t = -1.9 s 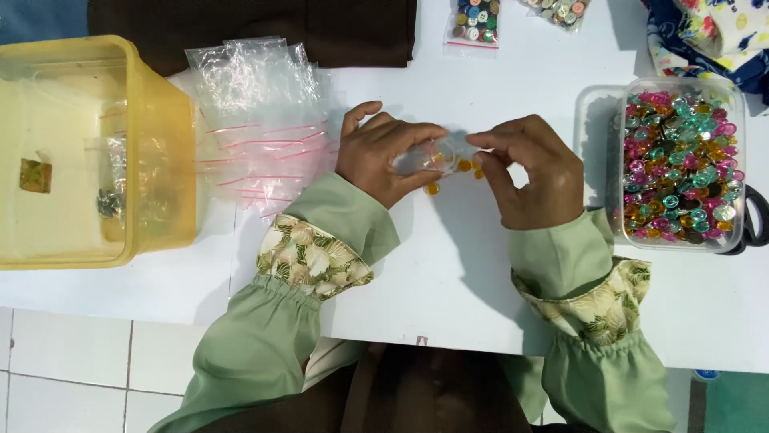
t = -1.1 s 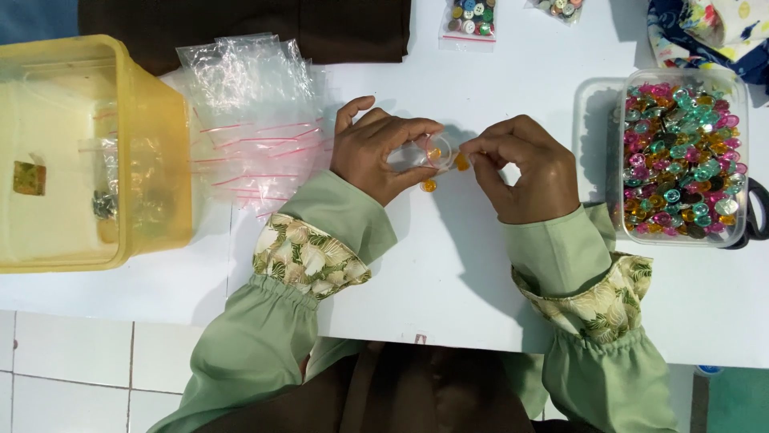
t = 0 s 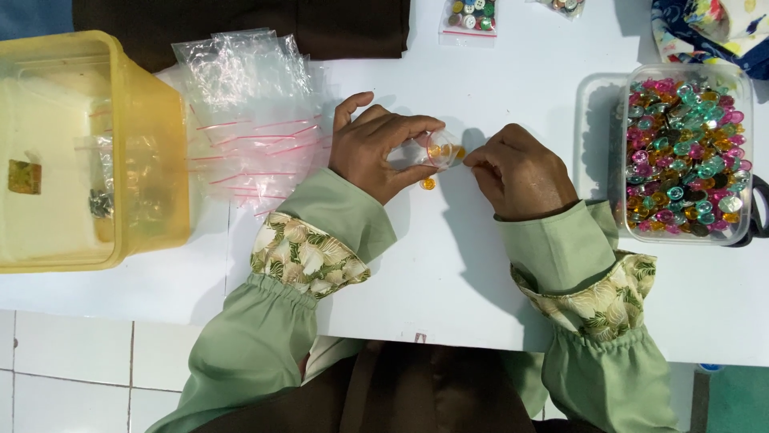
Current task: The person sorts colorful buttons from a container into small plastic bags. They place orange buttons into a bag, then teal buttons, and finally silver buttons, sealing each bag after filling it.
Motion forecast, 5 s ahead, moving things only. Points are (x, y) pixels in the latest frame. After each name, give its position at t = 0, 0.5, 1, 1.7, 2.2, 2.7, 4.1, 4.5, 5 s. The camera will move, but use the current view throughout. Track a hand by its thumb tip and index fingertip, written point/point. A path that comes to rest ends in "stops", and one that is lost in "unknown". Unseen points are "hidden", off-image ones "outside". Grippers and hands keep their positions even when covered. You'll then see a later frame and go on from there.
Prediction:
small clear zip bag: (424, 149) (426, 150) (425, 152) (428, 152) (400, 132) (429, 150) (418, 141) (432, 158) (405, 131)
orange buttons: (447, 154) (444, 155) (443, 154) (443, 153) (427, 175) (427, 175) (389, 150) stops
left hand: (440, 165)/(438, 125) (440, 167)/(438, 126) (437, 165)/(438, 125) (442, 168)/(443, 124) (426, 144)/(413, 91) (444, 167)/(441, 120) (442, 160)/(432, 112) (452, 176)/(450, 130) (424, 144)/(416, 99)
right hand: (483, 165)/(476, 161) (476, 162)/(469, 161) (470, 178)/(466, 170) (465, 143)/(453, 134) (457, 152)/(447, 148) (475, 140)/(459, 137) (468, 160)/(460, 156) (454, 152)/(455, 145) (442, 182)/(435, 175)

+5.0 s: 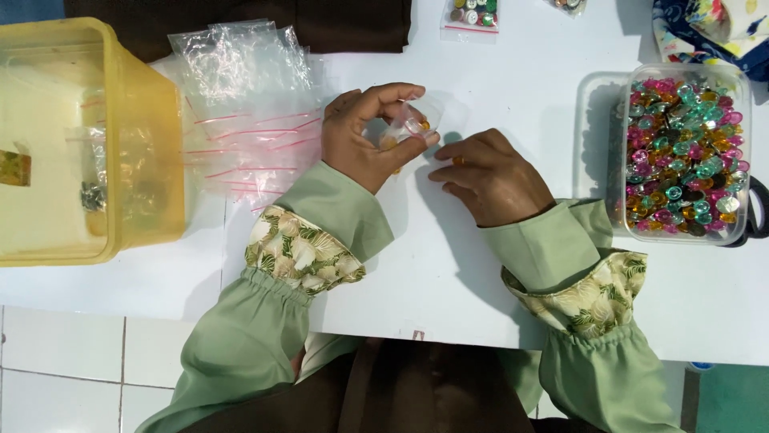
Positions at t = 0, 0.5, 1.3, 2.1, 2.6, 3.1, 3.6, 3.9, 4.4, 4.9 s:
small clear zip bag: (408, 127) (424, 141) (470, 135) (481, 127) (483, 114) (465, 104) (467, 99) (471, 98) (445, 136) (452, 147)
orange buttons: (392, 143) (394, 149) hidden (464, 164) (462, 151) (454, 141) (459, 134) (463, 136) (436, 164) (444, 166)
left hand: (427, 141)/(420, 94) (446, 166)/(444, 112) (468, 178)/(466, 129) (466, 179)/(462, 163) (465, 174)/(446, 161) (462, 164)/(455, 119) (455, 144)/(457, 109) (462, 157)/(455, 116) (442, 124)/(446, 128) (448, 133)/(450, 133)
right hand: (444, 179)/(437, 172) (489, 134)/(479, 129) (488, 132)/(495, 120) (482, 144)/(490, 118) (464, 157)/(483, 118) (480, 131)/(471, 116) (463, 148)/(475, 134) (471, 140)/(476, 136) (446, 167)/(454, 154) (474, 140)/(478, 136)

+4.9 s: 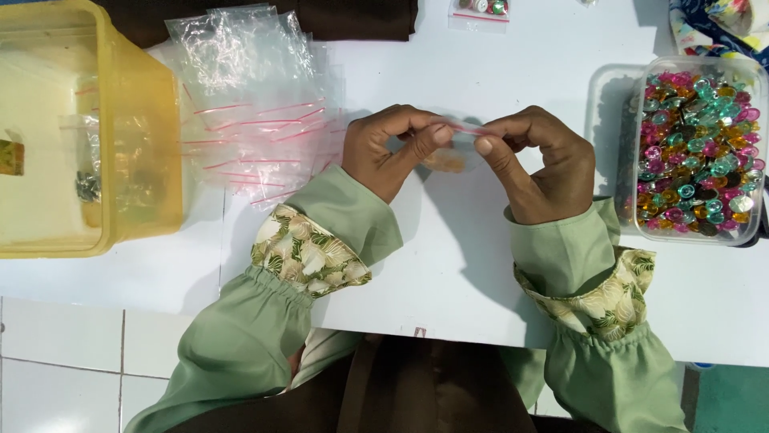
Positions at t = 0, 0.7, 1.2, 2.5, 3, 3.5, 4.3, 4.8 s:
small clear zip bag: (454, 143) (457, 143) (475, 121) (439, 142) (479, 113) (475, 108) stops
orange buttons: (446, 162) (452, 160) hidden (443, 168) (467, 142) (474, 134) stops
left hand: (451, 128)/(453, 128) (455, 132)/(456, 138) (481, 180)/(469, 110) (437, 125)/(434, 79) (434, 135)/(448, 122) (444, 160)/(457, 139) (455, 169)/(463, 138) (457, 172)/(464, 136)
right hand: (477, 136)/(482, 132) (483, 135)/(486, 139) (487, 127)/(488, 117) (506, 116)/(520, 91) (482, 148)/(477, 140) (514, 134)/(491, 131) (513, 138)/(492, 127) (511, 138)/(488, 134)

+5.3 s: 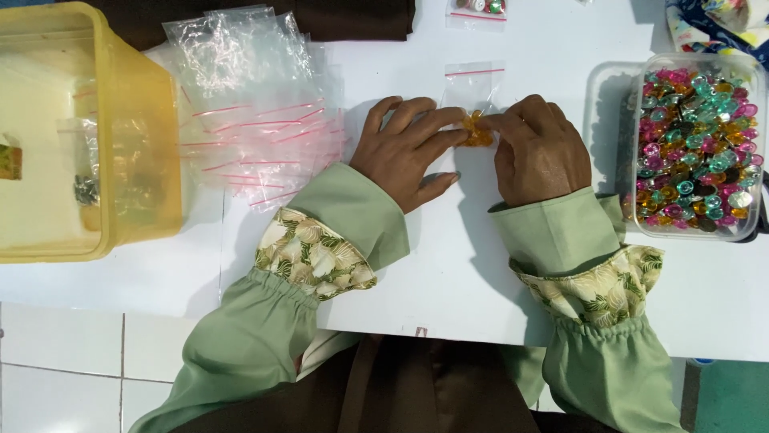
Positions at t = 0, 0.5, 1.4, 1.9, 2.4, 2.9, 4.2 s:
small clear zip bag: (473, 105) (477, 114) (462, 138) (451, 151) (323, 196) (29, 199) hidden
orange buttons: (476, 130) (473, 139) (456, 157) (448, 173) (314, 225) (30, 238) hidden
left hand: (454, 170)/(461, 140) (463, 182)/(469, 139) (445, 123)/(452, 121) (451, 145)/(448, 134) (316, 178)/(320, 163) outside (678, 143)/(690, 152)
right hand: (509, 131)/(487, 122) (499, 121)/(506, 116) (491, 116)/(489, 114) (483, 119)/(482, 118) (358, 169)/(361, 158) (38, 193)/outside (714, 178)/(716, 160)

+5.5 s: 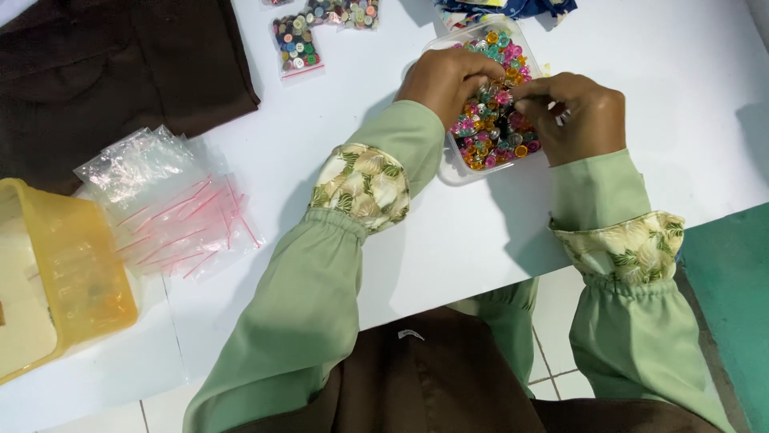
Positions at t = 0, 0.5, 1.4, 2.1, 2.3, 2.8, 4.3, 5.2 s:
teal buttons: hidden hidden (479, 61) (498, 47) (445, 95) (352, 156) hidden hidden
left hand: (480, 76)/(502, 71) (458, 76)/(488, 42) (464, 59)/(476, 38) (470, 39)/(473, 10) (420, 76)/(418, 55) (331, 132)/(340, 118) (363, 120)/(373, 99) (413, 69)/(422, 58)
right hand: (524, 99)/(515, 91) (514, 44)/(503, 43) (485, 66)/(484, 49) (504, 58)/(498, 37) (441, 106)/(436, 85) (354, 162)/(338, 146) (473, 118)/(461, 117) (475, 58)/(458, 49)

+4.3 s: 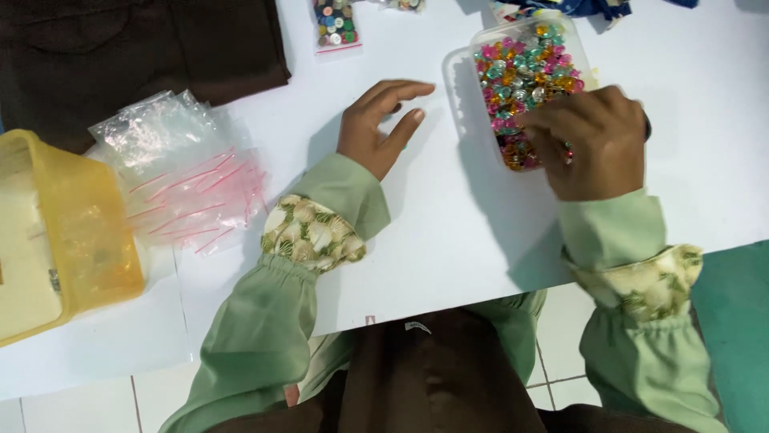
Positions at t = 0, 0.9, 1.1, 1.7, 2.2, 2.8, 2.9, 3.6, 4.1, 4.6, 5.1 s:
teal buttons: hidden hidden (404, 143) (379, 142) hidden hidden hidden hidden hidden (384, 140) (381, 136)
left hand: (417, 111)/(430, 89) (477, 63)/(490, 52) (392, 99)/(400, 87) (293, 102)/(318, 87) (214, 99)/(247, 65) (490, 93)/(514, 78) (492, 100)/(512, 92) (502, 76)/(517, 62) (487, 67)/(499, 49) (356, 138)/(360, 123) (379, 162)/(367, 105)
right hand: (531, 121)/(519, 119) (540, 58)/(527, 47) (439, 111)/(426, 100) (385, 149)/(373, 123) (367, 182)/(345, 159) (531, 112)/(522, 93) (528, 113)/(522, 92) (532, 62)/(517, 60) (555, 50)/(540, 38) (402, 135)/(390, 128) (406, 155)/(391, 125)

